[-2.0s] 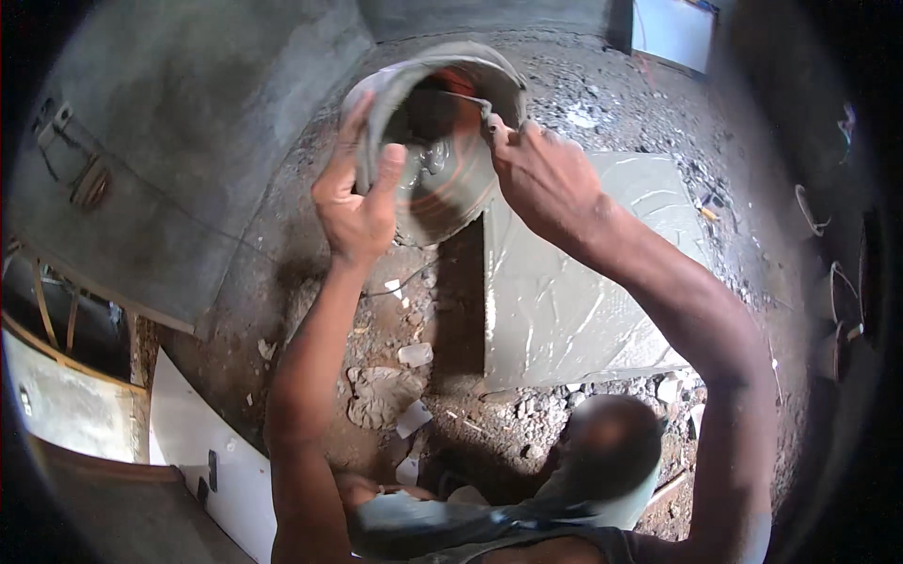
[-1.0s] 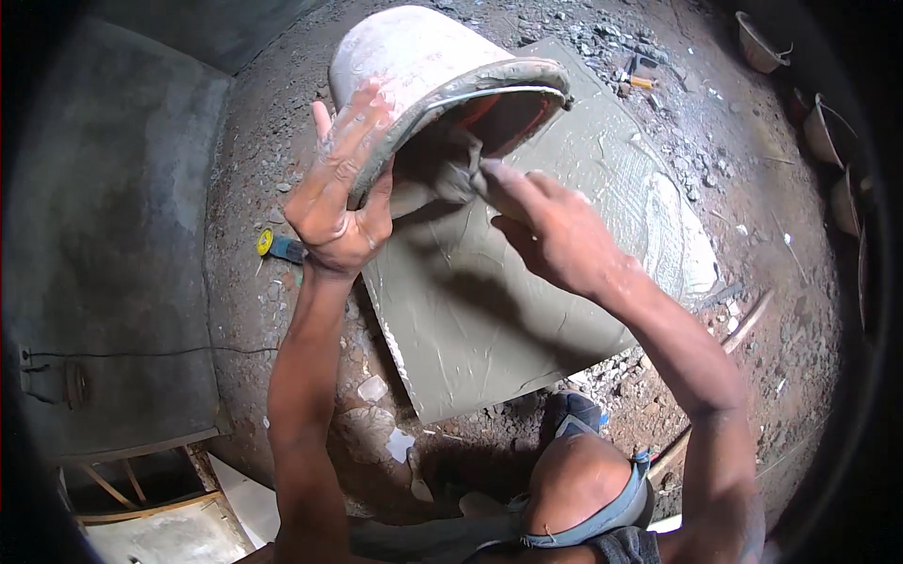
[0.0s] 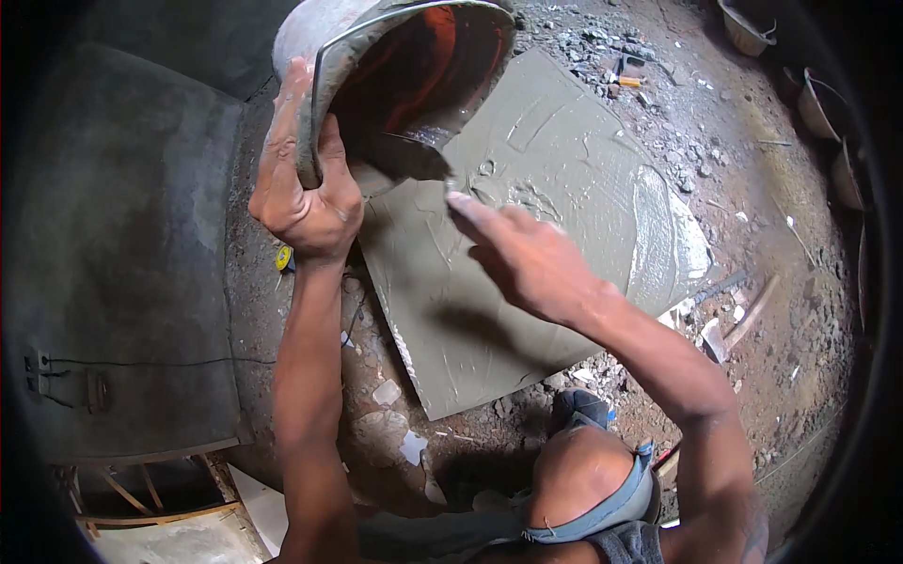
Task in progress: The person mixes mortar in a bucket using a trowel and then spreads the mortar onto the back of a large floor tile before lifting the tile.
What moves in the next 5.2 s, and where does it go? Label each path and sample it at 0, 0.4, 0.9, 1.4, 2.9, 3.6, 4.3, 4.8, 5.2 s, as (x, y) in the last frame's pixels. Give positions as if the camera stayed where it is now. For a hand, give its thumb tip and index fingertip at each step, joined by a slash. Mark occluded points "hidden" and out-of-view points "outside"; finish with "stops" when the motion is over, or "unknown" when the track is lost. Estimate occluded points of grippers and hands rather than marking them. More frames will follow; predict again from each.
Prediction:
mortar-coated plastic bucket with wire handle: (395, 70) (405, 77) (393, 80) (376, 112) (327, 112) (339, 128) (367, 143) (327, 163) (325, 156)
pointed steel trowel with pale handle: (420, 161) (489, 105) (440, 189) (539, 124) (523, 109) (477, 201) (408, 153) (335, 194) (361, 178)
left hand: (330, 110)/(318, 69) (358, 118)/(364, 68) (329, 102)/(321, 63) (301, 121)/(286, 98) (245, 120)/(245, 113) (269, 144)/(266, 145) (314, 179)/(311, 171) (258, 187)/(283, 202) (244, 192)/(270, 213)
right hand: (490, 241)/(466, 188) (529, 173)/(521, 126) (504, 273)/(491, 218) (588, 211)/(580, 161) (572, 196)/(563, 148) (521, 286)/(516, 235) (459, 173)/(449, 172) (413, 191)/(392, 168) (452, 199)/(415, 161)

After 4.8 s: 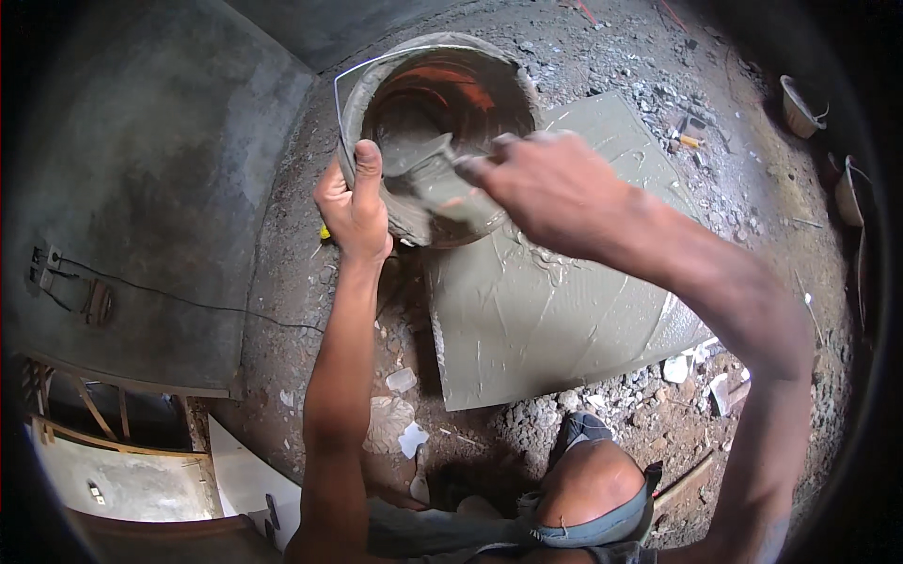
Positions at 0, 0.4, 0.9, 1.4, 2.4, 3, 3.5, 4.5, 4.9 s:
mortar-coated plastic bucket with wire handle: (439, 135) (440, 128) (447, 131) (447, 128) (449, 135) (431, 124) (455, 152) (425, 164) (336, 263)
pointed steel trowel with pale handle: (437, 165) (460, 159) (475, 123) (474, 104) (472, 101) (472, 92) (475, 185) (448, 202) (577, 210)
left hand: (370, 136)/(384, 158) (357, 135)/(371, 164) (376, 132)/(386, 132) (375, 124)/(379, 116) (393, 135)/(377, 117) (394, 133)/(364, 107) (417, 134)/(400, 86) (359, 198)/(371, 215) (277, 261)/(281, 263)
right hand: (510, 181)/(494, 157) (535, 200)/(511, 159) (543, 187)/(514, 143) (541, 169)/(512, 124) (529, 175)/(500, 127) (515, 149)/(508, 117) (526, 189)/(529, 198) (523, 252)/(522, 267) (636, 279)/(626, 238)

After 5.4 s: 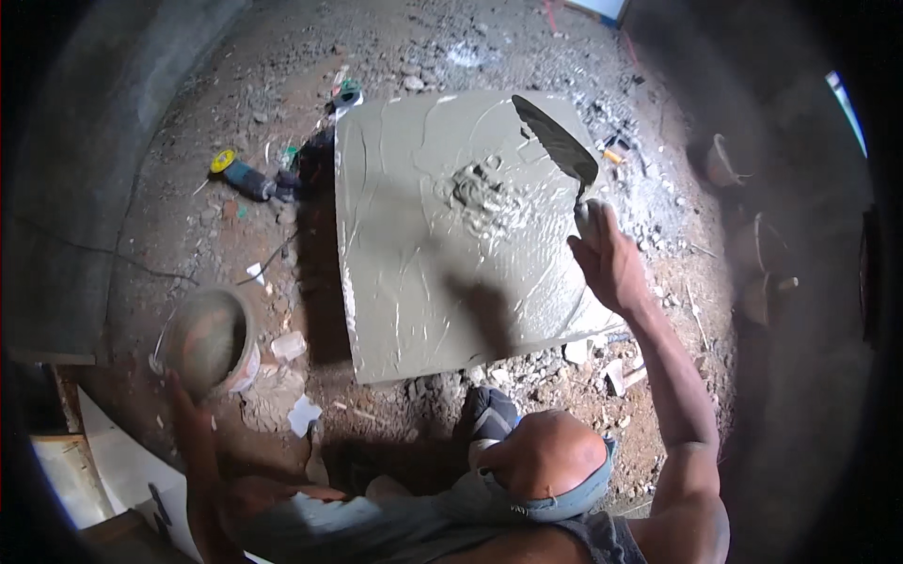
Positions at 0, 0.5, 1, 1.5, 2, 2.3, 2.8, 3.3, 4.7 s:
pointed steel trowel with pale handle: (567, 151) (550, 180) (526, 171) (555, 161) (482, 255) (550, 208) (532, 176) (427, 340) (442, 337)
left hand: (199, 387)/(171, 369) (189, 396)/(198, 388) (217, 385)/(220, 383) (282, 374)/(286, 377) (324, 278)/(346, 283) (327, 275)/(346, 278) (325, 273)/(351, 276) (310, 272)/(349, 277) (311, 279)/(354, 279)
right hand: (578, 236)/(589, 204) (572, 246)/(583, 221) (558, 192)/(569, 181) (582, 171)/(591, 196) (517, 265)/(521, 253) (573, 241)/(582, 237) (569, 182)/(572, 197) (496, 339)/(484, 316) (514, 348)/(492, 328)

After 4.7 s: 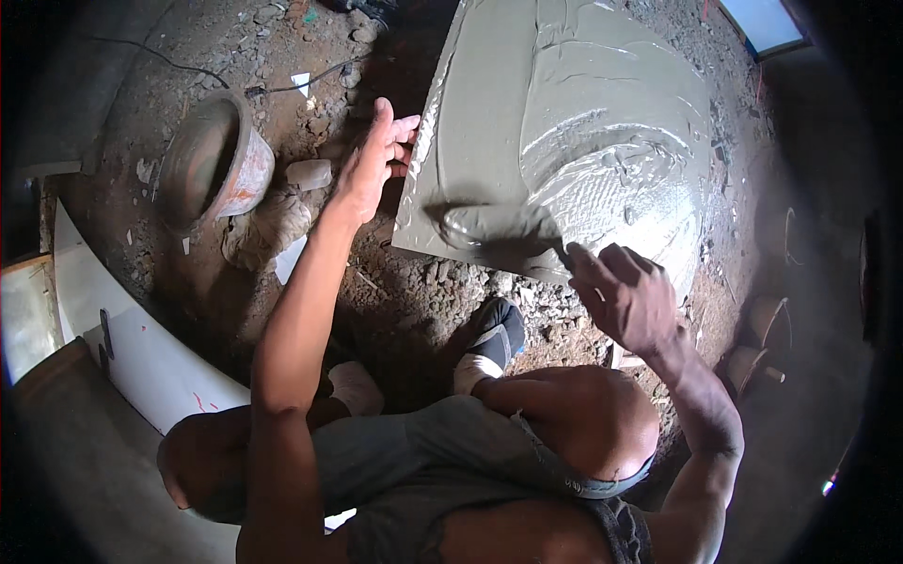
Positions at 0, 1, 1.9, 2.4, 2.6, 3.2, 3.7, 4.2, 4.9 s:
pointed steel trowel with pale handle: (511, 228) (610, 35) (641, 56) (577, 175) (555, 205) (677, 147) (531, 216) (663, 265) (631, 61)
left hand: (381, 97)/(422, 121) (380, 107)/(417, 127) (381, 105)/(411, 126) (383, 102)/(407, 118) (381, 103)/(404, 119) (384, 103)/(401, 121) (385, 97)/(400, 118) (398, 99)/(404, 119) (397, 118)/(396, 142)
right hand: (584, 278)/(573, 245) (640, 57)/(638, 65) (648, 78)/(649, 79) (639, 214)/(625, 199) (606, 247)/(602, 224) (693, 191)/(685, 192) (561, 294)/(564, 261) (645, 294)/(647, 294) (612, 83)/(620, 73)

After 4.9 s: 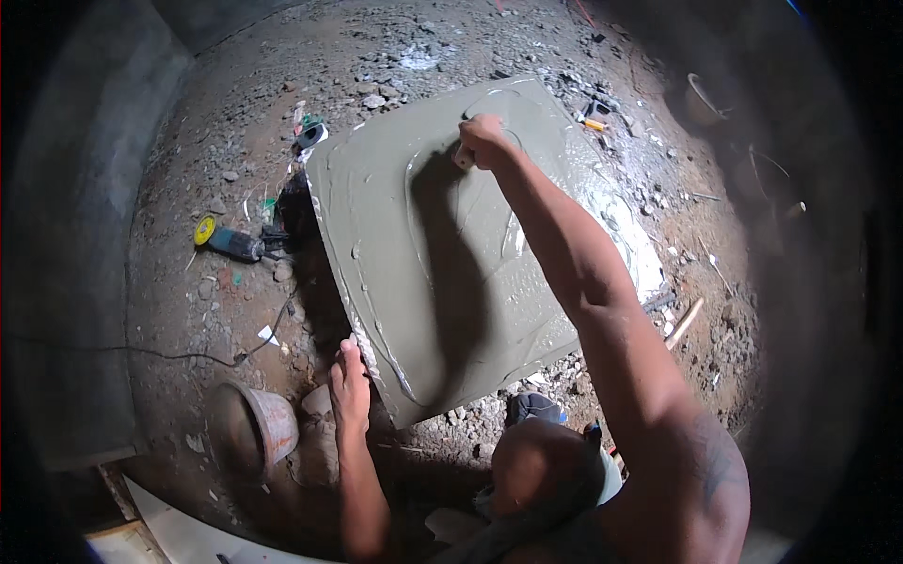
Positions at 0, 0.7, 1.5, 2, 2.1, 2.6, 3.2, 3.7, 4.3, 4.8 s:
pointed steel trowel with pale handle: (467, 130) (479, 165) (434, 269) (530, 178) (541, 178) (595, 250) (606, 279) (427, 401) (420, 203) (539, 248)
left hand: (342, 342)/(357, 350) (338, 342)/(355, 341) (335, 335)/(355, 333) (420, 304)/(408, 266) (501, 235)/(514, 194) (319, 291)/(319, 277) (351, 361)/(350, 348) (325, 357)/(343, 352) (325, 371)/(346, 366) (326, 366)/(354, 366)
right hand: (469, 163)/(468, 148) (518, 178)/(510, 169) (507, 280)/(488, 271) (570, 193)/(569, 193) (579, 198)/(577, 192) (617, 281)/(613, 258) (627, 316)/(629, 307) (510, 405)/(485, 376) (480, 209)/(480, 200) (550, 273)/(558, 265)

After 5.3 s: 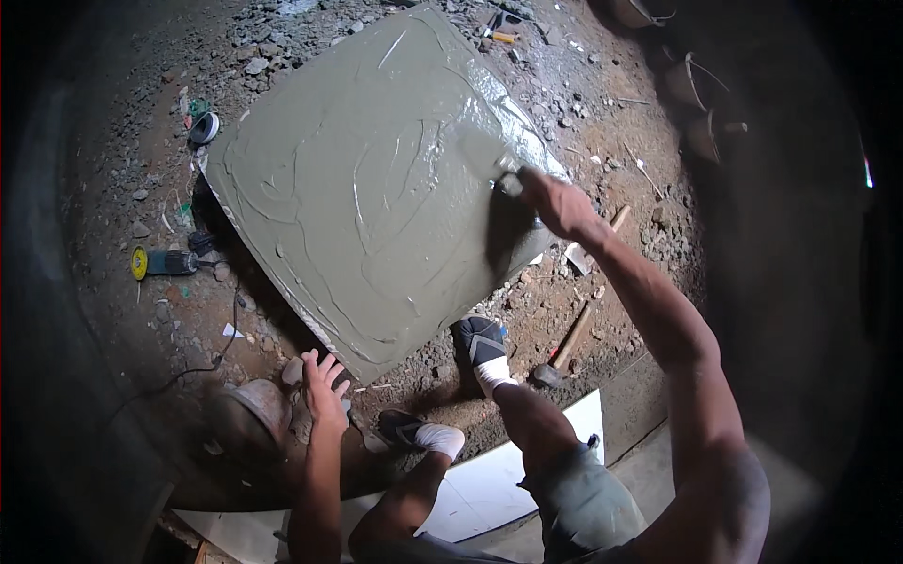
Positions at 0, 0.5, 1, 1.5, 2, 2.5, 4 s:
pointed steel trowel with pale handle: (490, 159) (377, 216) (445, 116) (404, 152) (285, 382) (270, 445) hidden
left hand: (303, 352)/(315, 347) (389, 505)/(383, 506) (504, 563)/(516, 558) outside outside (341, 508)/(345, 499) (225, 268)/(256, 282)
right hand: (523, 191)/(521, 165) (414, 245)/(420, 225) (450, 189)/(453, 167) (439, 194)/(447, 173) (342, 389)/(320, 368) (325, 452)/(323, 437) (526, 55)/(485, 95)

